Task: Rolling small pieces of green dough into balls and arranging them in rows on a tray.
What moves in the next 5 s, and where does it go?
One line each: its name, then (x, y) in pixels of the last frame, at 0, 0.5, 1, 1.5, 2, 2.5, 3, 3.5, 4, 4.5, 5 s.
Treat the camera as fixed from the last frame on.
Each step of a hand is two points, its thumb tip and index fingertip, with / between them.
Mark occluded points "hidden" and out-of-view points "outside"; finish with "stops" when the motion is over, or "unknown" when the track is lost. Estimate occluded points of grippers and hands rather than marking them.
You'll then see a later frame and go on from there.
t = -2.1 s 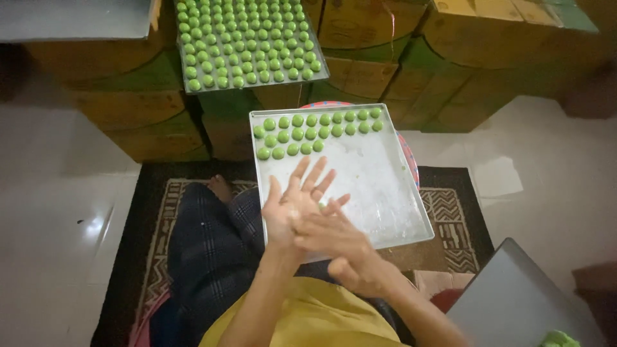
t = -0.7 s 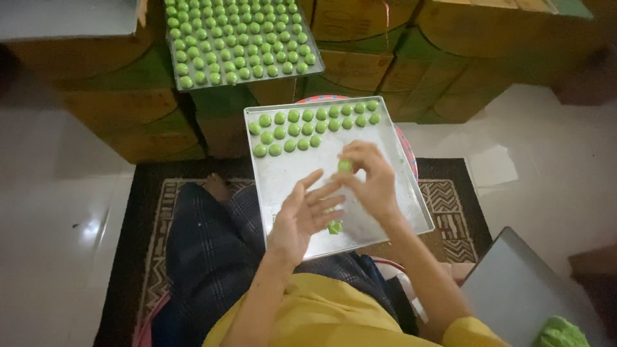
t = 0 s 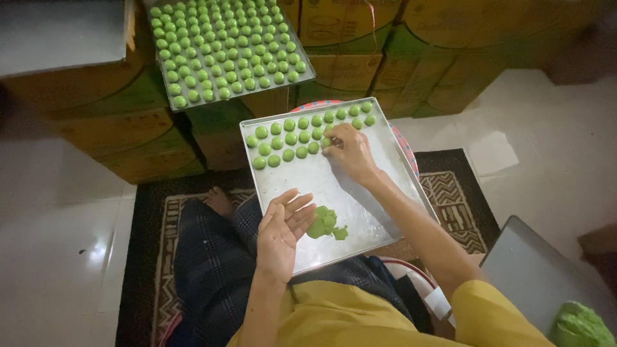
green dough ball: hidden hidden hidden hidden (331, 203) (322, 207) (324, 213) (327, 211) (324, 214) (311, 216) hidden
left hand: (276, 205)/(293, 191) (278, 205)/(294, 192) (289, 204)/(297, 187) (315, 217)/(317, 196) (311, 220)/(315, 201) (330, 213)/(322, 204) (318, 211)/(328, 198) (319, 215)/(327, 205) (317, 215)/(323, 204) (302, 211)/(305, 197) (264, 198)/(295, 174)
right hand: (325, 153)/(325, 136) (333, 148)/(321, 138) (324, 220)/(323, 203) (323, 227)/(320, 214) (334, 204)/(333, 196) (324, 215)/(327, 189) (320, 221)/(320, 199) (322, 218)/(323, 203) (339, 201)/(335, 200) (324, 219)/(324, 199) (317, 273)/(287, 233)

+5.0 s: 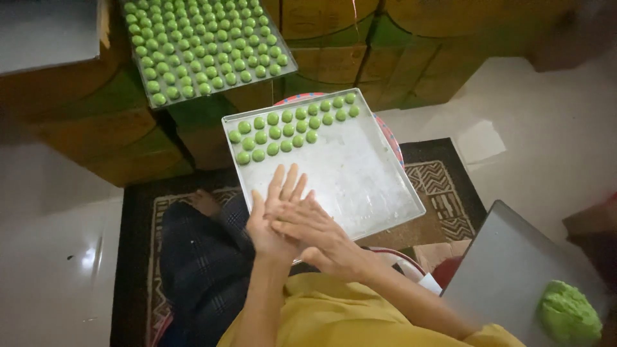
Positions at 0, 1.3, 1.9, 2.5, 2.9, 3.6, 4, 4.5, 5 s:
green dough ball: hidden (283, 219) (282, 226) (283, 223) (292, 216) (301, 211) (292, 218) (279, 228) (309, 203)
left hand: (250, 190)/(281, 165) (231, 185)/(274, 154) (238, 189)/(278, 159) (243, 186)/(280, 161) (265, 189)/(300, 166) (266, 198)/(314, 196) (241, 191)/(285, 165) (240, 190)/(275, 165) (292, 195)/(318, 197)
right hand: (303, 261)/(274, 224) (304, 246)/(284, 211) (299, 247)/(283, 217) (317, 246)/(282, 224) (293, 229)/(287, 203) (288, 231)/(291, 197) (303, 249)/(275, 217) (312, 241)/(277, 226) (297, 219)/(302, 186)

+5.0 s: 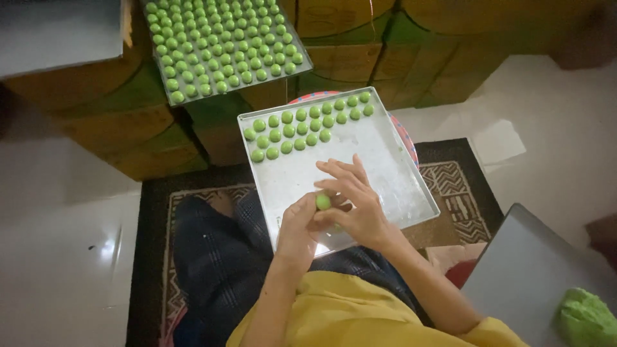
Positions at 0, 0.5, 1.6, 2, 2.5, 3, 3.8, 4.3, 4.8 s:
green dough ball: (323, 201) (360, 152) (346, 130) stops
flat green dough lump: hidden hidden (334, 205) (334, 205) (325, 207) (319, 207) (325, 218) stops
left hand: (306, 193)/(331, 196) (289, 195)/(318, 181) (296, 201)/(312, 187) (289, 198)/(299, 181) (317, 212)/(316, 186) (317, 212)/(322, 192) (324, 197)/(323, 183) (315, 196)/(322, 183) (318, 202)/(328, 196)
right hand: (310, 217)/(315, 185) (349, 166)/(356, 146) (350, 136)/(347, 124) (344, 171)/(339, 163) (326, 220)/(321, 202) (328, 209)/(326, 198) (327, 206)/(334, 172) (324, 219)/(329, 174) (322, 205)/(318, 197)

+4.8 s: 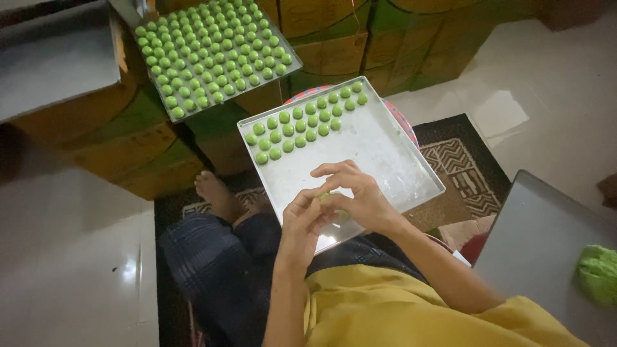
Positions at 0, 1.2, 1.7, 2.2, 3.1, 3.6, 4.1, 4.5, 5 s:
green dough ball: (325, 197) (308, 200) (314, 199) (333, 190) hidden hidden (312, 221) stops
left hand: (317, 199)/(326, 192) (296, 195)/(303, 189) (301, 192)/(311, 184) (327, 188)/(341, 178) (278, 176)/(309, 150) (282, 180)/(317, 152) (272, 178)/(304, 149) (280, 182)/(317, 154) (264, 183)/(295, 155)
right hand: (320, 201)/(316, 194) (329, 200)/(330, 200) (338, 196)/(340, 195) (335, 192)/(335, 183) (347, 252)/(310, 215) (333, 233)/(310, 190) (352, 246)/(311, 227) (335, 250)/(302, 216) (353, 243)/(312, 227)

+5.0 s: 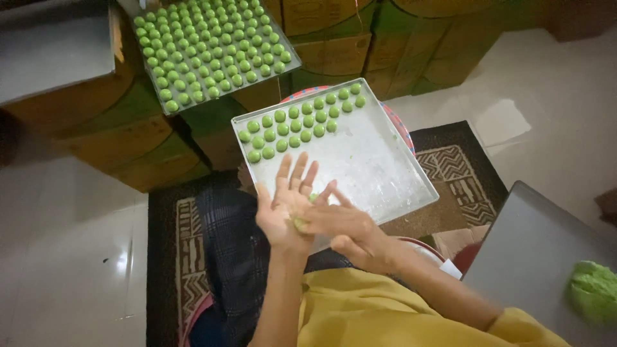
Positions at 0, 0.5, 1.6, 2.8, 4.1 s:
green dough ball: (300, 224) (306, 213) (326, 204) hidden (328, 198)
left hand: (254, 182)/(289, 155) (267, 188)/(303, 161) (313, 188)/(332, 206) (266, 181)/(298, 157) (305, 192)/(330, 193)
right hand: (339, 248)/(299, 229) (310, 231)/(298, 200) (315, 223)/(314, 189) (332, 253)/(298, 228) (316, 215)/(320, 187)

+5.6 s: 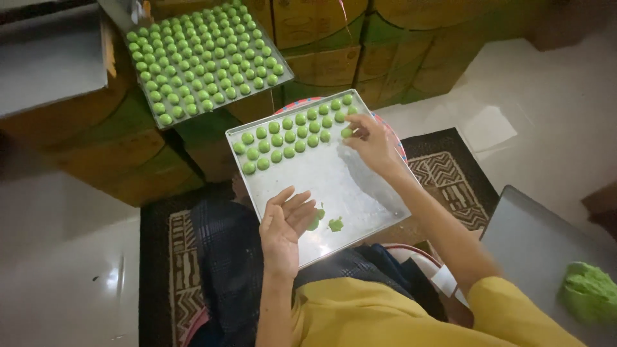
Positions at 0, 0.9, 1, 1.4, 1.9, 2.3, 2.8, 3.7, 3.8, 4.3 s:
left hand: (272, 205)/(291, 188) (274, 206)/(284, 190) (276, 207)/(284, 192) (279, 208)/(284, 191) (291, 209)/(287, 192) (297, 208)/(292, 193) (323, 218)/(316, 207) (319, 215)/(315, 205) (320, 216)/(313, 209) (307, 214)/(312, 199)
right hand: (345, 143)/(345, 120) (342, 137)/(337, 120) (342, 137)/(337, 123) (348, 135)/(336, 124) (310, 228)/(308, 217) (315, 220)/(305, 203) (323, 218)/(316, 207) (326, 221)/(318, 197) (318, 225)/(312, 201) (316, 219)/(314, 207)

